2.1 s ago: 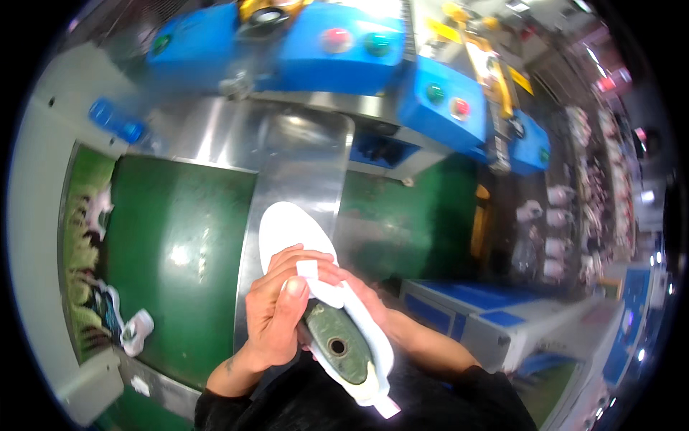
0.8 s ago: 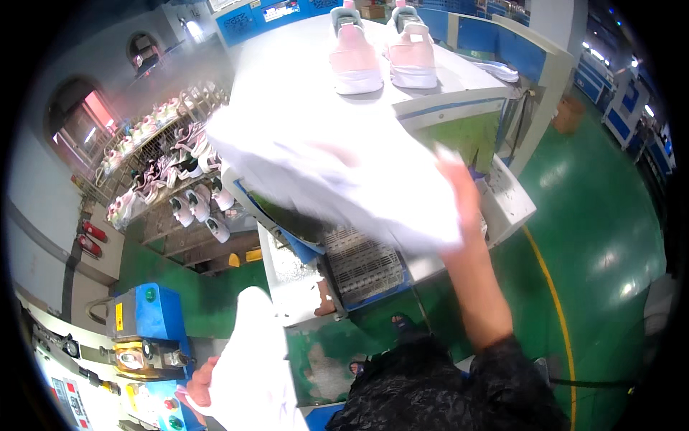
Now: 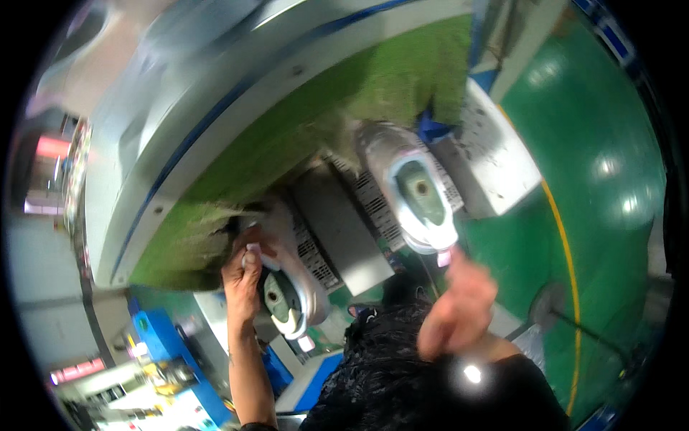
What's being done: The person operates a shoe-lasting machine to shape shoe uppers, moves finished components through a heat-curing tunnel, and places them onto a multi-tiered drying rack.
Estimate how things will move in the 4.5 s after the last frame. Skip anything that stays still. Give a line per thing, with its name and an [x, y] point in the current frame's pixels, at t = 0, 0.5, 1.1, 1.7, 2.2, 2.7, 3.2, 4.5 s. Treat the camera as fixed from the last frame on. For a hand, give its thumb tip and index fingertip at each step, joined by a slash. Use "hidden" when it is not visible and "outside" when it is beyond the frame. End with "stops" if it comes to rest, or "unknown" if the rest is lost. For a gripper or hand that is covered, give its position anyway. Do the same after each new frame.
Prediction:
pale pink sneaker on a green last: [285, 275] [244, 367] hidden hidden hidden hidden hidden hidden
pale pink sneaker on a green last: outside outside outside outside outside [152, 313] [143, 293] [139, 354]
pale pink sneaker on a green last: hidden hidden hidden hidden [154, 334] [154, 334] [159, 343] [277, 430]
left hand: [254, 250]/[269, 246] [328, 416]/[325, 406] [482, 410]/[491, 411] [489, 397]/[494, 400] outside [170, 370]/[172, 376] [145, 339]/[147, 347] outside/[288, 426]
right hand: [415, 314]/[438, 284] outside outside outside outside [160, 292]/[164, 288] [145, 274]/[153, 270] [144, 349]/[132, 337]

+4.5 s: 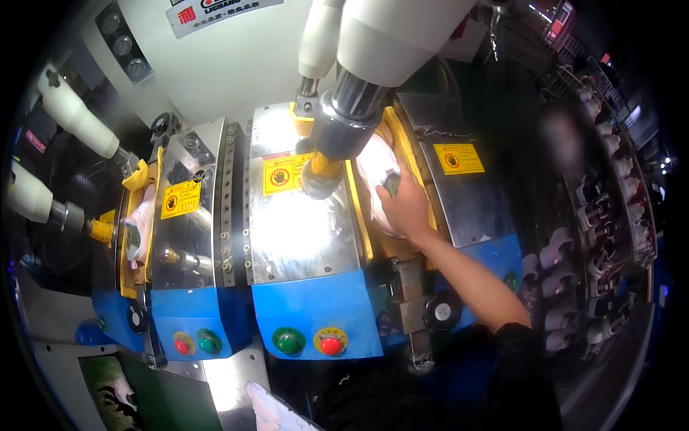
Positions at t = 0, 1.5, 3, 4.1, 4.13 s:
pale pink sneaker on a green last: [380, 181] hidden hidden [421, 127] [421, 127]
pale pink sneaker on a green last: [278, 412] [232, 415] hidden hidden hidden
pale pink sneaker on a green last: [123, 388] [123, 388] hidden [179, 340] [185, 333]
pale pink sneaker on a green last: [140, 226] [140, 226] [140, 226] [176, 185] [174, 185]
left hand: outside [258, 419]/[236, 413] outside [199, 199]/[190, 188] [194, 194]/[186, 185]
right hand: [381, 189]/[403, 163] outside/[235, 430] unknown

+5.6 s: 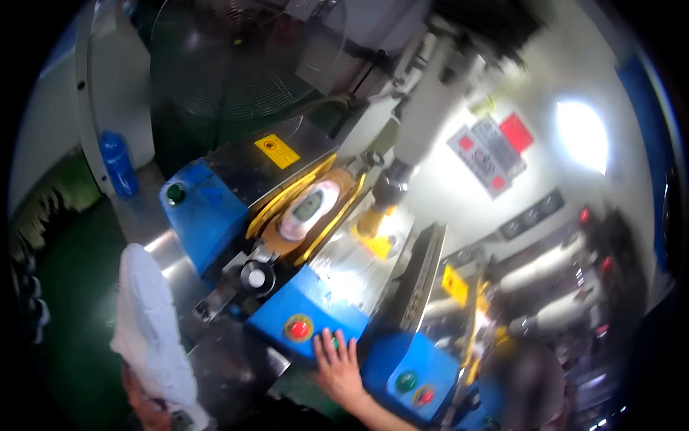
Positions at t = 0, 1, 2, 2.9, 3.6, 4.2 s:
pale pink sneaker on a green last: [156, 334] outside hidden hidden hidden hidden
left hand: [125, 372]/[127, 351] outside unknown
right hand: [306, 366]/[318, 331] outside unknown

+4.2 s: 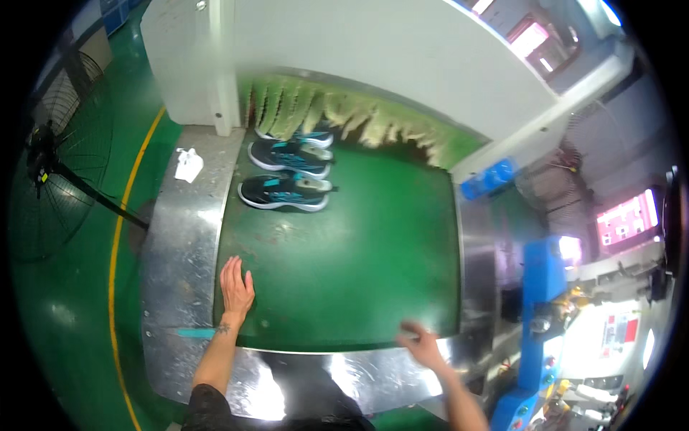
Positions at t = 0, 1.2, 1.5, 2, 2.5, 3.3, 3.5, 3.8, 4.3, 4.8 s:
pale pink sneaker on a green last: hidden [549, 420] [549, 420] [534, 410] outside [484, 399] [483, 403] [477, 402] [518, 410] [527, 409]
black and teal sneaker: [285, 193] [515, 390] outside outside outside [542, 405] [548, 407] [552, 410] [552, 410] hidden
left hand: [245, 279]/[239, 266] [497, 394]/[501, 371] outside/[521, 425] [531, 407]/[538, 395] outside/[539, 417] [455, 403]/[449, 401] [463, 393]/[458, 390] [453, 392]/[450, 392] outside/[485, 411] [531, 394]/[519, 405]
right hand: [389, 339]/[396, 321] outside/[517, 400] outside outside outside [542, 404]/[547, 407] [545, 408]/[550, 411] [541, 384]/[554, 376] [490, 426]/[475, 415] [480, 419]/[466, 411]

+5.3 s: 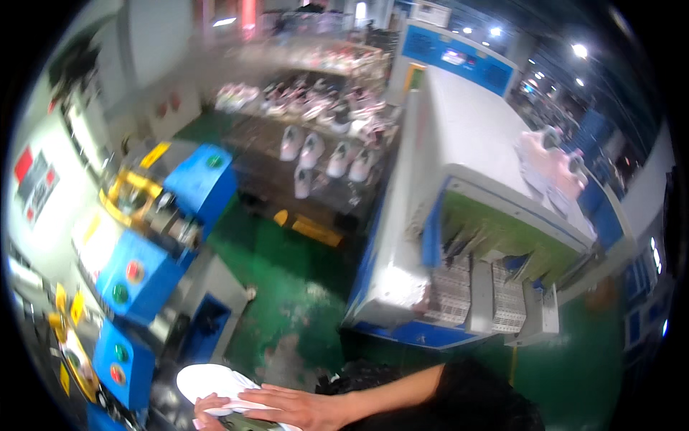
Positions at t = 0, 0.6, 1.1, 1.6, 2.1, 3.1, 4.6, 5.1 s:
pale pink sneaker on a green last: [231, 397] [560, 155] [535, 155] [577, 178] [527, 147] [517, 129] stops
pale pink sneaker with a strap: [362, 165] [362, 165] [362, 165] [362, 176] [352, 184] [446, 254] [421, 247] [447, 234]
left hand: [217, 418]/[217, 406] [572, 312]/[572, 292] [362, 243]/[374, 259] [368, 183]/[358, 170] [340, 198]/[342, 200] [418, 374]/[411, 259] [455, 248]/[461, 289] [444, 277]/[451, 211]
right hand: outside/[252, 421] [549, 179]/[548, 173] [547, 168]/[564, 168] [598, 233]/[603, 225] [538, 173]/[551, 168] [464, 288]/[386, 276] [459, 289]/[383, 276] [472, 303]/[403, 263]

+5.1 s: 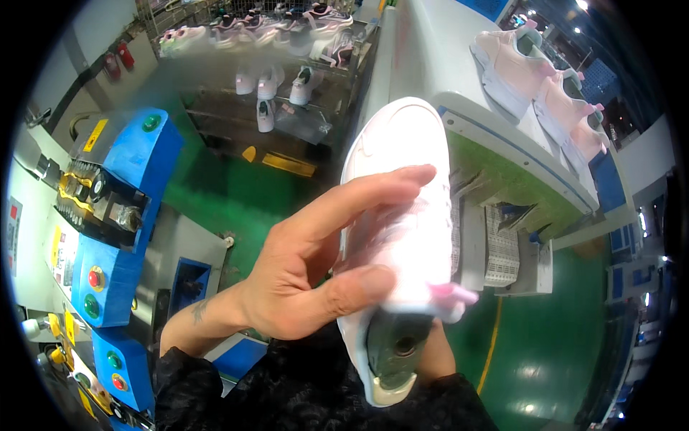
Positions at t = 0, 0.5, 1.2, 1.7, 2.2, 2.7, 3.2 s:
pale pink sneaker on a green last: [510, 70] [510, 70] [510, 70] [509, 107] [515, 251] [514, 237] hidden
pale pink sneaker with a strap: [398, 242] [367, 227] [214, 191] [256, 163] [438, 230] [494, 229] [519, 258]
left hand: [387, 308]/[413, 187] [346, 294]/[364, 205] [133, 164]/[189, 192] [147, 137]/[189, 167] [363, 128]/[394, 196] [454, 198]/[448, 201] [384, 368]/[380, 355]
right hand: [436, 294]/[356, 225] [422, 279]/[345, 221] [527, 61]/[567, 71] [575, 167]/[554, 147] [509, 268]/[526, 264] [497, 318]/[503, 299] [361, 387]/[356, 387]

